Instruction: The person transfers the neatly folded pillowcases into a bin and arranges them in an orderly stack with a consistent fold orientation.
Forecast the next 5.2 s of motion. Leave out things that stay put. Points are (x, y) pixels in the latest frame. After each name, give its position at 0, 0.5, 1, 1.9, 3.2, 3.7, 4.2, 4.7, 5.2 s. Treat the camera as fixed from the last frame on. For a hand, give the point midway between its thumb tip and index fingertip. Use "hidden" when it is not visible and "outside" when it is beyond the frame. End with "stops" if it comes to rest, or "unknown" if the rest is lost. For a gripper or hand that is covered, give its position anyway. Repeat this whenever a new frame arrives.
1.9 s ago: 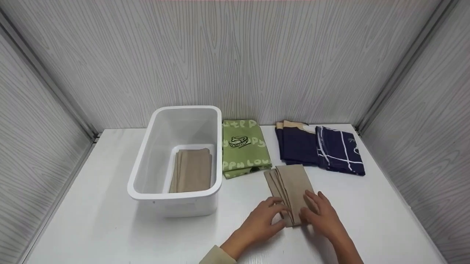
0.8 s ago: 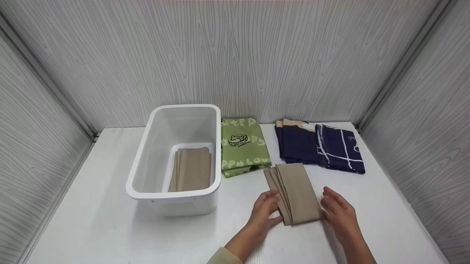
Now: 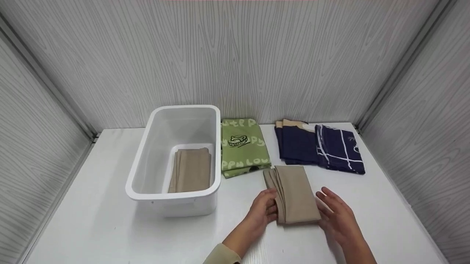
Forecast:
left hand: (273, 189) (275, 186) (274, 184) (278, 181) (283, 187) (280, 188) (280, 189) (280, 186) (281, 184)
right hand: (321, 187) (320, 187) (318, 189) (312, 184) (304, 192) (304, 193) (305, 193) (305, 190) (306, 188)

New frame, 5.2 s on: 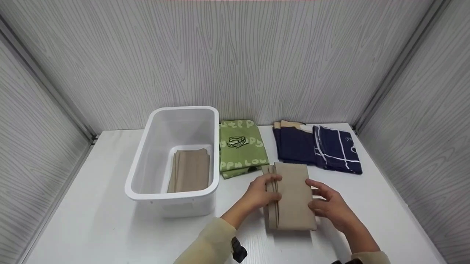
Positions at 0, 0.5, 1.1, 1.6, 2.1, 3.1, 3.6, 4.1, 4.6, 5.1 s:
folded beige pillowcase: (289, 196) (288, 193) (287, 190) (286, 189) (284, 187) (282, 181) (278, 178) (272, 175) (265, 172) (257, 170)
left hand: (278, 184) (277, 181) (275, 178) (275, 176) (274, 174) (270, 168) (266, 165) (260, 162) (253, 160) (245, 158)
right hand: (304, 188) (302, 186) (301, 183) (301, 181) (300, 179) (298, 173) (295, 170) (289, 167) (283, 164) (275, 161)

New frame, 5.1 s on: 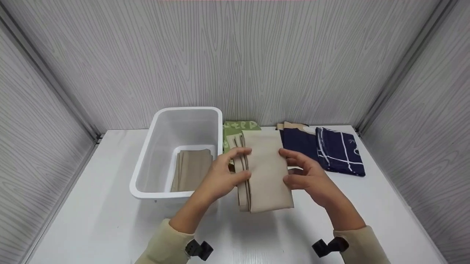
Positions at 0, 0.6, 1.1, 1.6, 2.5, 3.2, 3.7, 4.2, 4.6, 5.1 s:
folded beige pillowcase: (261, 171) (254, 169) (244, 168) (238, 167) (223, 166) (216, 164) (209, 163) (205, 161) (202, 158) (199, 157)
left hand: (248, 158) (240, 158) (231, 157) (224, 155) (208, 154) (200, 154) (194, 151) (190, 150) (188, 147) (184, 145)
right hand: (279, 161) (271, 160) (263, 158) (256, 157) (242, 155) (233, 154) (225, 152) (221, 150) (219, 147) (214, 146)

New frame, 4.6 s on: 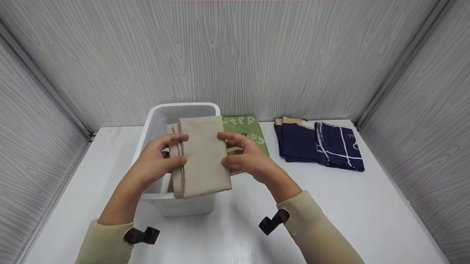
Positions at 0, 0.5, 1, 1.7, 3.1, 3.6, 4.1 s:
folded beige pillowcase: (200, 157) (196, 156) (193, 154) (188, 150) stops
left hand: (185, 145) (181, 144) (178, 141) (175, 136) (173, 139) stops
right hand: (217, 145) (213, 144) (210, 142) (205, 139) (200, 143) stops

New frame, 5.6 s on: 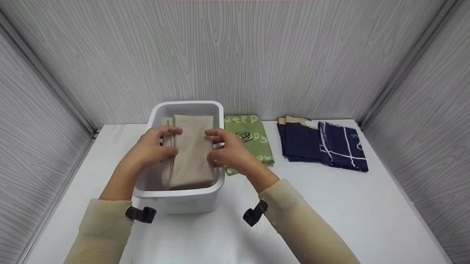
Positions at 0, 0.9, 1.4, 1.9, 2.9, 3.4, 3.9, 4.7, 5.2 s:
folded beige pillowcase: (189, 152) (191, 159) (192, 168) stops
folded green printed pillowcase: (248, 139) (248, 139) (248, 139) (248, 139) (248, 139) (248, 139) (253, 139) (257, 143) (260, 149)
left hand: (177, 137) (174, 138) (170, 137) (200, 139) (260, 176) (251, 167) (248, 166) (248, 172) (250, 179)
right hand: (203, 141) (210, 138) (223, 134) (244, 135) (266, 154) (264, 159) (258, 158) (259, 168) (263, 176)

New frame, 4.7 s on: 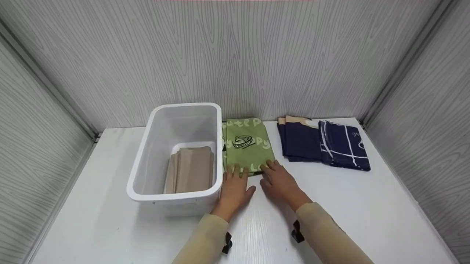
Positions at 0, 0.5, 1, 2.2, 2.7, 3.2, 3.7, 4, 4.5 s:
folded green printed pillowcase: (247, 147) (249, 154) (247, 159) (249, 169) (251, 175) (252, 173) (254, 175) (257, 176) (259, 179)
left hand: (247, 174) (250, 180) (251, 185) (253, 197) (255, 202) (255, 203) (251, 185) (242, 179) (239, 178)
right hand: (259, 169) (263, 177) (266, 184) (271, 194) (273, 198) (273, 200) (285, 180) (290, 177) (290, 177)

